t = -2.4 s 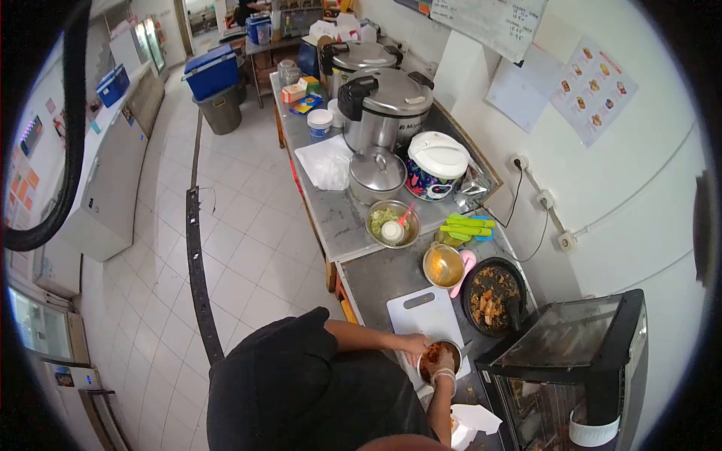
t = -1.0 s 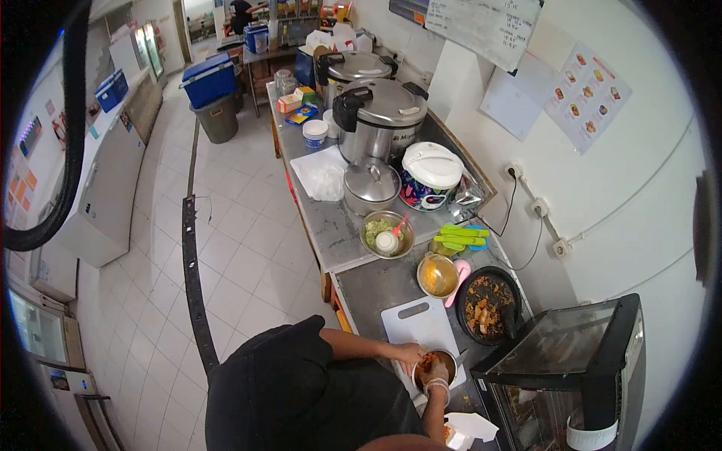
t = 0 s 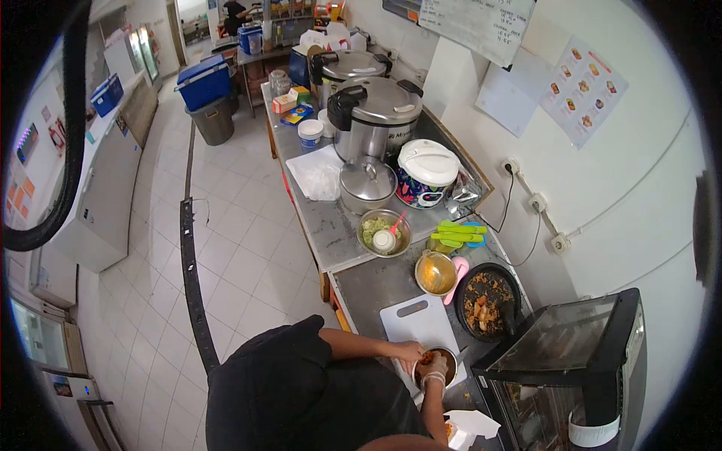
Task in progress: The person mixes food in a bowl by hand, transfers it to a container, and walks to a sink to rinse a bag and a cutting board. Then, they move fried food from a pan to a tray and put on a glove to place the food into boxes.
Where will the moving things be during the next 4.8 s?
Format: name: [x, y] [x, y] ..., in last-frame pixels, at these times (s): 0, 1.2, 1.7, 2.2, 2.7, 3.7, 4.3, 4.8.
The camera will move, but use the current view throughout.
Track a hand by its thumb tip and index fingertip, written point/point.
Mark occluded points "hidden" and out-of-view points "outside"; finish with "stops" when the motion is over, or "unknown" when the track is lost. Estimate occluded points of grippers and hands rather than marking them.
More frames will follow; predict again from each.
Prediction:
sauce-coated fried chicken pieces: [429, 361] [426, 368] [429, 368] [434, 368] [432, 365] [421, 373] [418, 369] [433, 371]
left hand: [421, 357]/[421, 362] [419, 358]/[424, 362] [420, 358]/[421, 363] [411, 369]/[410, 365] [421, 358]/[421, 362] [418, 364]/[419, 363] [425, 359]/[422, 358] [432, 357]/[430, 354]
right hand: [418, 361]/[431, 356] [421, 373]/[427, 363] [425, 379]/[432, 360] [434, 374]/[437, 355] [434, 372]/[440, 360] [417, 374]/[421, 367] [418, 369]/[416, 369] [451, 365]/[440, 361]

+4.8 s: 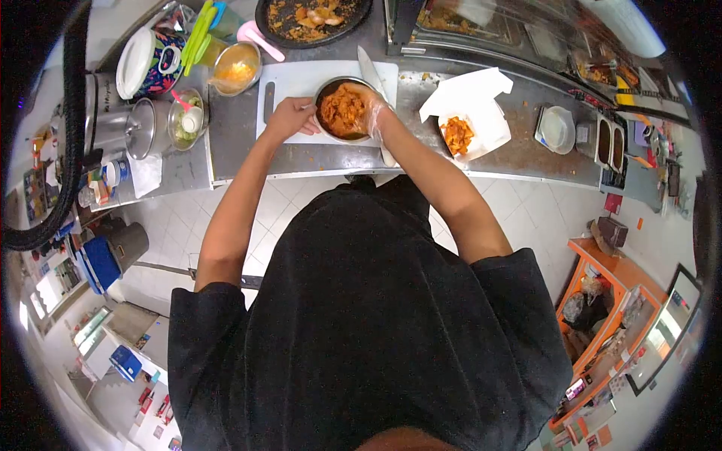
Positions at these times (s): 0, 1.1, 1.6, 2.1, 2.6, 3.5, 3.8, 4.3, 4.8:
sauce-coated fried chicken pieces: [342, 110] [451, 127] [489, 126] [483, 122] [480, 119] [488, 124] stops
left hand: [315, 108]/[319, 106] [319, 127]/[319, 119] [323, 132]/[319, 124] [323, 132]/[319, 123] [323, 132]/[318, 124] [322, 132]/[318, 124] [323, 130]/[322, 122] [329, 129]/[324, 118] [325, 128]/[324, 114]
right hand: [345, 85]/[333, 96] [464, 114]/[449, 106] [497, 109]/[494, 112] [489, 123]/[489, 119] [487, 127]/[484, 120] [492, 123]/[495, 119] [496, 125]/[500, 118] [376, 118]/[367, 113] [352, 111]/[354, 106]

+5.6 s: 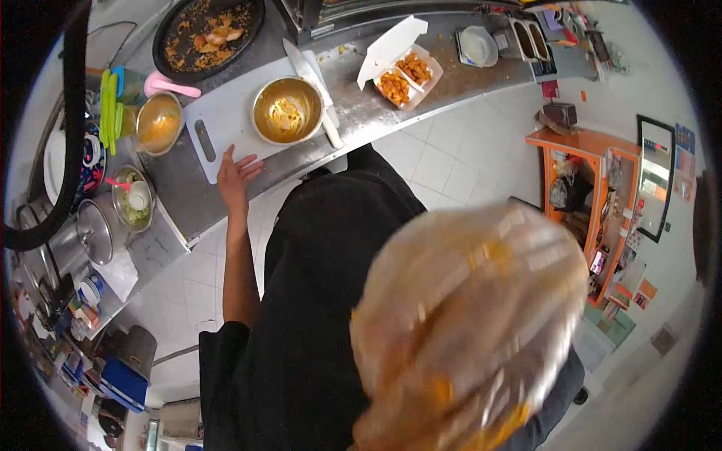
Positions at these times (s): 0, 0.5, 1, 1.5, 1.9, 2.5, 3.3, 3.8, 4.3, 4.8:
small steel mixing bowl: [287, 110] [287, 110] [287, 110] [287, 110] [287, 110] [287, 110] [287, 110] [285, 113] [190, 185] [171, 182]
sauce-stained clear plastic glove: hidden [321, 118] [316, 104] [285, 113] [287, 142] [295, 160] [279, 142] [276, 112] [185, 188] [170, 183]
left hand: [227, 156]/[234, 145] [331, 158]/[323, 146] [310, 103]/[301, 108] [253, 119]/[251, 127] [262, 139]/[247, 126] [279, 177]/[262, 159] [261, 146]/[236, 123] [222, 119]/[232, 118] [155, 230]/[167, 215] [217, 218]/[226, 208]
right hand: [370, 311]/[349, 276] [296, 104]/[294, 98] [294, 108]/[286, 101] [370, 95]/[352, 82] [401, 125]/[392, 119] [357, 128]/[347, 123] [361, 127]/[351, 122] [321, 84]/[324, 82] [191, 159]/[199, 139] [347, 131]/[341, 125]

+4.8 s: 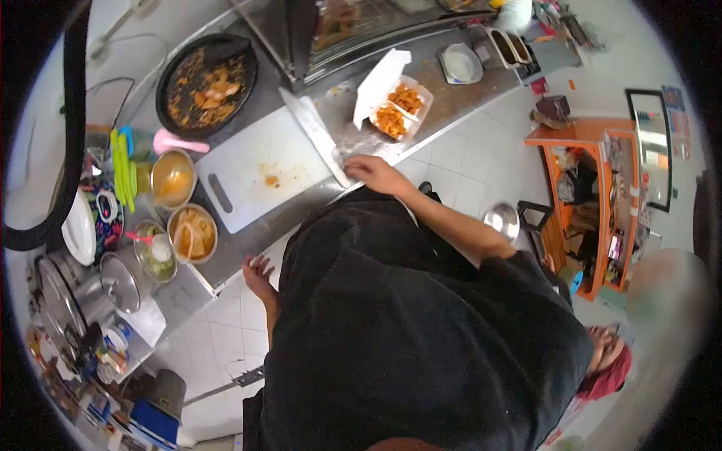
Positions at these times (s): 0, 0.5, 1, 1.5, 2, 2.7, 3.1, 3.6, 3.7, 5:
white paper takeout box: [391, 99] [391, 99] [391, 99] [392, 89] [391, 88] [401, 93] [403, 92] [406, 90] [405, 91] [368, 78]
left hand: [241, 265]/[248, 255] [356, 157]/[357, 159] [412, 126]/[410, 135] [399, 92]/[395, 95] [395, 95]/[388, 98] [392, 110]/[383, 117] [373, 99]/[362, 106] [381, 91]/[373, 98] [386, 94]/[376, 100] [348, 305]/[345, 303]
right hand: [352, 172]/[346, 167] [431, 102]/[432, 98] [442, 89]/[440, 87] [428, 99]/[425, 101] [428, 107]/[427, 107] [433, 96]/[431, 93] [438, 103]/[434, 99] [436, 103]/[433, 100] [432, 103]/[430, 102] [378, 176]/[370, 175]

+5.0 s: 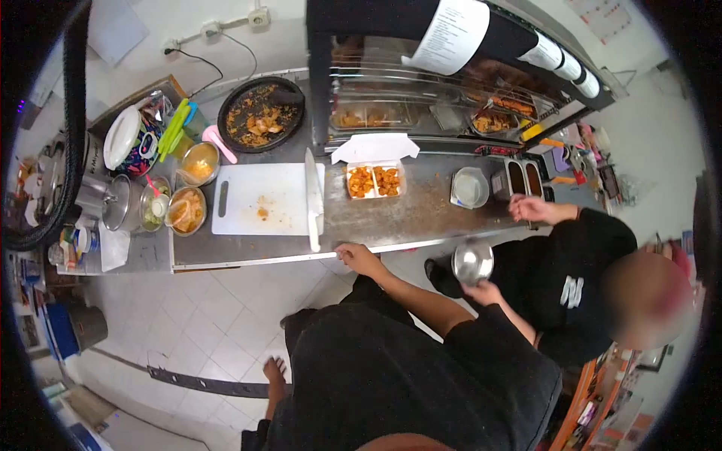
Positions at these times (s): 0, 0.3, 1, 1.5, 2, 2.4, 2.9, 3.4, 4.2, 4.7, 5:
left hand: [272, 355]/[272, 353] [248, 387]/[249, 385] [184, 426]/[187, 423] [164, 422]/[168, 422] [98, 411]/[100, 409] [109, 418]/[111, 418] [66, 388]/[68, 388] [64, 380]/[66, 381] unknown
right hand: [344, 252]/[339, 249] [327, 293]/[329, 290] [166, 316]/[168, 312] [90, 345]/[92, 344] [99, 350]/[101, 347] [66, 383]/[66, 383] [68, 348]/[70, 348] [46, 341]/[47, 340] [29, 297]/[30, 296] unknown

